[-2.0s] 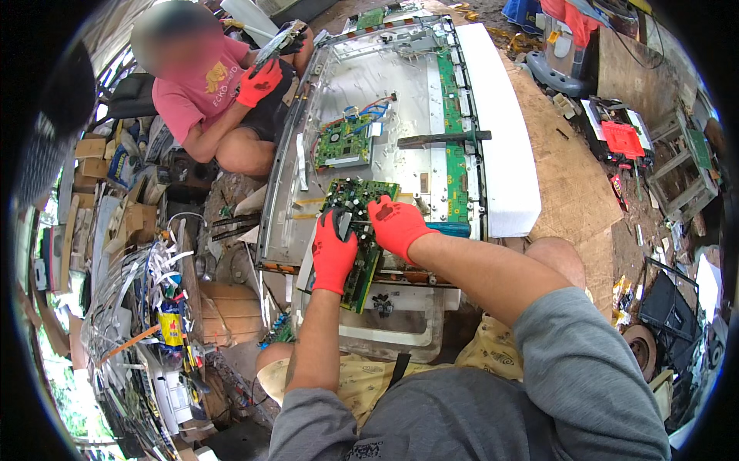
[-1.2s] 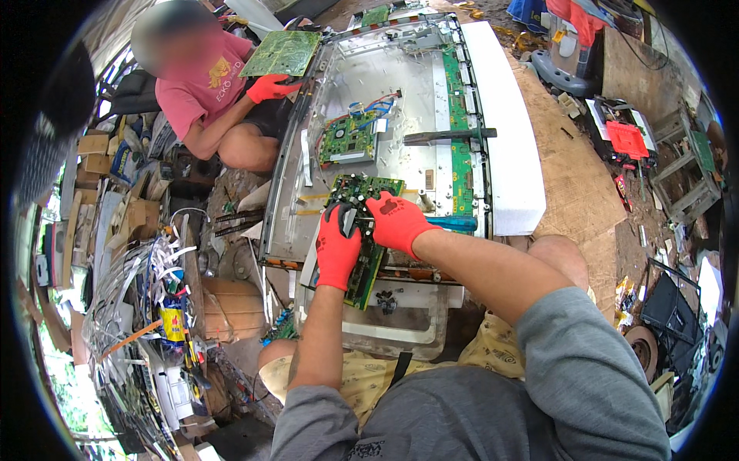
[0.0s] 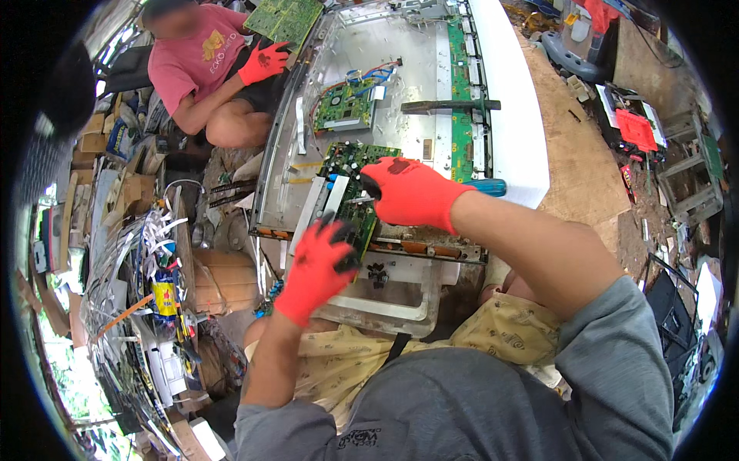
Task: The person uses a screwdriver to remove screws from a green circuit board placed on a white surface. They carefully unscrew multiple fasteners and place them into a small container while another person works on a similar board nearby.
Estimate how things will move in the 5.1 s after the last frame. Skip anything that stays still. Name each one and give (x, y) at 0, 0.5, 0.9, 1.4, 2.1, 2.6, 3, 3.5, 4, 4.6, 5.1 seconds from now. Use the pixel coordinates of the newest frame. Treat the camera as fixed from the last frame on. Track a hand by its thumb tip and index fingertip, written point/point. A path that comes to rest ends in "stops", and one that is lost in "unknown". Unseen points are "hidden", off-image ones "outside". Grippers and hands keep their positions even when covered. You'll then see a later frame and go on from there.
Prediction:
teal-handled screwdriver: (433, 192) (411, 197) (414, 194) (397, 201) (375, 261) (410, 231) (399, 226) (397, 222) (399, 220) stops
left hand: (350, 267)/(348, 256) (264, 264)/(258, 248) (201, 210)/(193, 201) (192, 193)/(181, 190) (295, 237)/(303, 233) (352, 220)/(322, 189) (352, 218)/(321, 191) (353, 217)/(323, 190) (351, 218)/(323, 190) (355, 216)/(323, 189) (354, 217)/(342, 185)
right hand: (380, 200)/(373, 189) (407, 199)/(392, 180) (415, 197)/(402, 173) (390, 206)/(381, 193) (402, 282)/(391, 261) (431, 246)/(432, 236) (416, 242)/(416, 232) (418, 235)/(420, 221) (415, 227)/(416, 232) (415, 232)/(419, 217) (413, 230)/(408, 211)

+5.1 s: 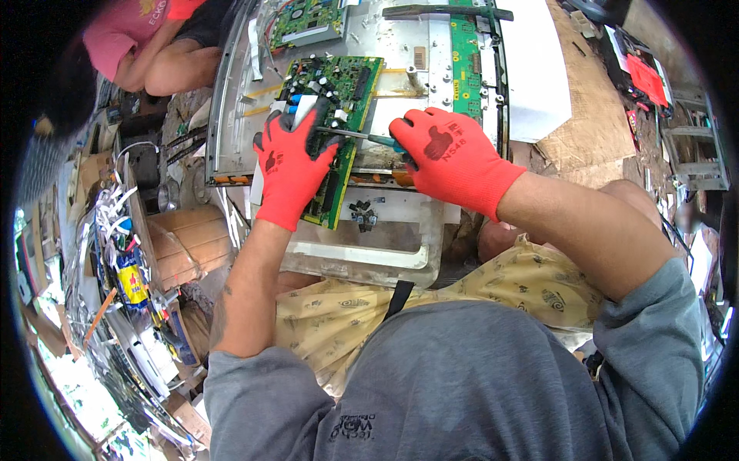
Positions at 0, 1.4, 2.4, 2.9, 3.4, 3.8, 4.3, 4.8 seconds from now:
left hand: (330, 147)/(312, 110) (323, 142)/(312, 113) (316, 142)/(306, 108) (318, 143)/(310, 115) (322, 144)/(319, 120) (318, 141)/(297, 99) (314, 140)/(303, 101) (309, 138)/(305, 113)
right hand: (409, 160)/(402, 135) (372, 145)/(387, 138) (352, 139)/(360, 127) (348, 141)/(354, 129) (353, 140)/(369, 134) (345, 137)/(356, 132) (347, 141)/(358, 130) (345, 140)/(351, 130)

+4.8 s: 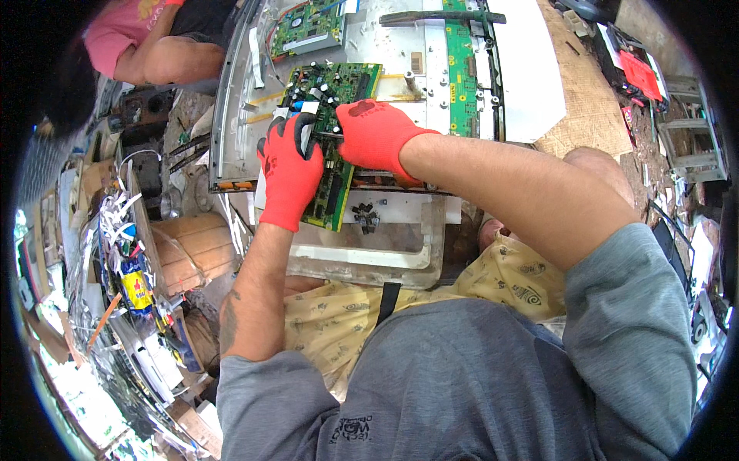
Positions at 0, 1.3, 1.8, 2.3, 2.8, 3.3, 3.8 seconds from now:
teal-handled screwdriver: (381, 148) (396, 148) (399, 141) (401, 137) (413, 235) (411, 244) (424, 254)
left hand: (311, 143)/(306, 118) (316, 141)/(316, 136) (313, 143)/(315, 136) (311, 140)/(313, 132) (317, 139)/(315, 135) (329, 130)/(329, 101) (333, 126)/(334, 96)
right hand: (346, 144)/(351, 134) (382, 147)/(377, 134) (382, 142)/(378, 128) (388, 143)/(380, 127) (389, 256)/(367, 240) (388, 232)/(372, 211) (383, 215)/(373, 193)

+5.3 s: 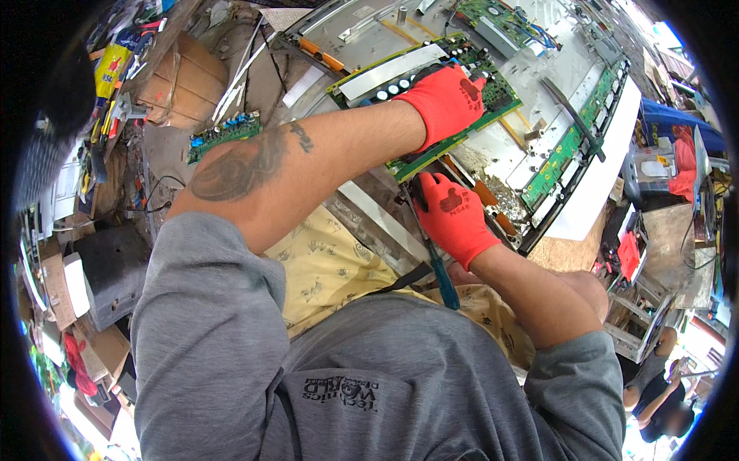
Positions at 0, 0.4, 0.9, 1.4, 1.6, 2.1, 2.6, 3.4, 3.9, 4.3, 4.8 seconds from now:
green circuit board with long silver heatsinks: (423, 103) (423, 102) (423, 102) (426, 101) (424, 102) (443, 101) (454, 82) stops
left hand: (451, 101)/(466, 83) (455, 102)/(472, 85) (455, 101)/(458, 92) (451, 100)/(462, 87) (446, 100)/(455, 89) (459, 84)/(466, 75) (422, 80)/(427, 65) (429, 76)/(442, 55) (433, 78)/(447, 57) stops
right hand: (418, 202)/(422, 184) (425, 199)/(430, 182) (420, 204)/(418, 179) (418, 203)/(422, 180) (417, 207)/(417, 185) (404, 202)/(414, 187) (421, 203)/(425, 184) (440, 119)/(438, 99) (441, 111)/(439, 89) (438, 104)/(435, 82) (438, 97)/(434, 74)

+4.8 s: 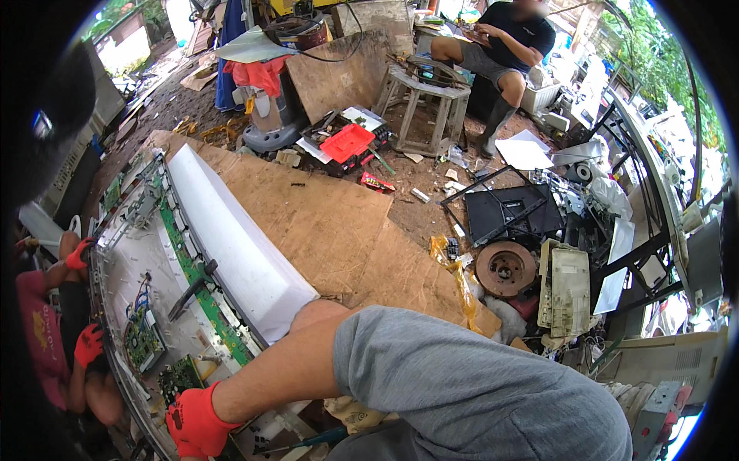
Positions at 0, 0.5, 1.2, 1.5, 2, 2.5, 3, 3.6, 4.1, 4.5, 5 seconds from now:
green circuit board with long silver heatsinks: (187, 391) (189, 390) (184, 395) (186, 393) (187, 394) (198, 418) stops
small silver metal piece: hidden hidden hidden hidden hidden hidden (189, 434) (195, 434) outside outside hidden
left hand: (192, 399)/(176, 383) (193, 407)/(177, 390) (192, 413)/(177, 396) (194, 411)/(179, 395) (196, 410)/(181, 392) (197, 417)/(183, 397) (190, 444)/(181, 432) (204, 447)/(187, 437) outside unknown
right hand: (192, 447)/(182, 434) (196, 443)/(195, 432) (198, 440)/(199, 427) (199, 444)/(199, 430) (203, 444)/(201, 428) (207, 440)/(195, 429) (186, 425)/(189, 427) (191, 428)/(195, 430) (215, 439)/(207, 439) (242, 440)/(228, 437) (242, 434)/(237, 427)

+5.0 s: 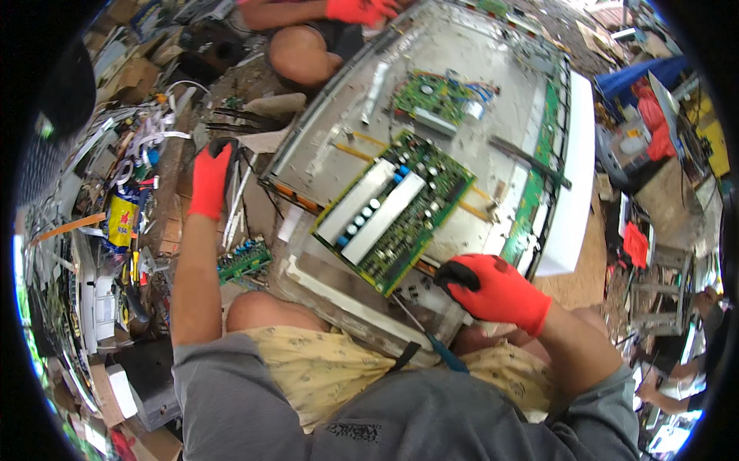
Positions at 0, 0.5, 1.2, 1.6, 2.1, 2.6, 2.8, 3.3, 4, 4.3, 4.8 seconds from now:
teal-handled screwdriver: (432, 339) (425, 334) (463, 285) (455, 266) (446, 259) (447, 258) (446, 257) (445, 255) (446, 255) (446, 255) (466, 261)
left hand: (222, 145)/(225, 142) (346, 255)/(350, 206) (362, 230)/(358, 176) (377, 232)/(367, 179) (376, 222)/(366, 180) (377, 221)/(368, 178) (379, 219)/(367, 179) (376, 220)/(367, 181) (372, 220)/(375, 184) (383, 221)/(388, 190) (384, 225)/(400, 208)
right hand: (446, 291)/(443, 277) (426, 357)/(428, 320) (463, 302)/(452, 293) (460, 279)/(446, 255) (451, 274)/(439, 250) (452, 273)/(440, 250) (452, 273)/(440, 250) (452, 271)/(439, 247) (450, 271)/(441, 251) (447, 275)/(446, 251) (473, 265)/(466, 277)

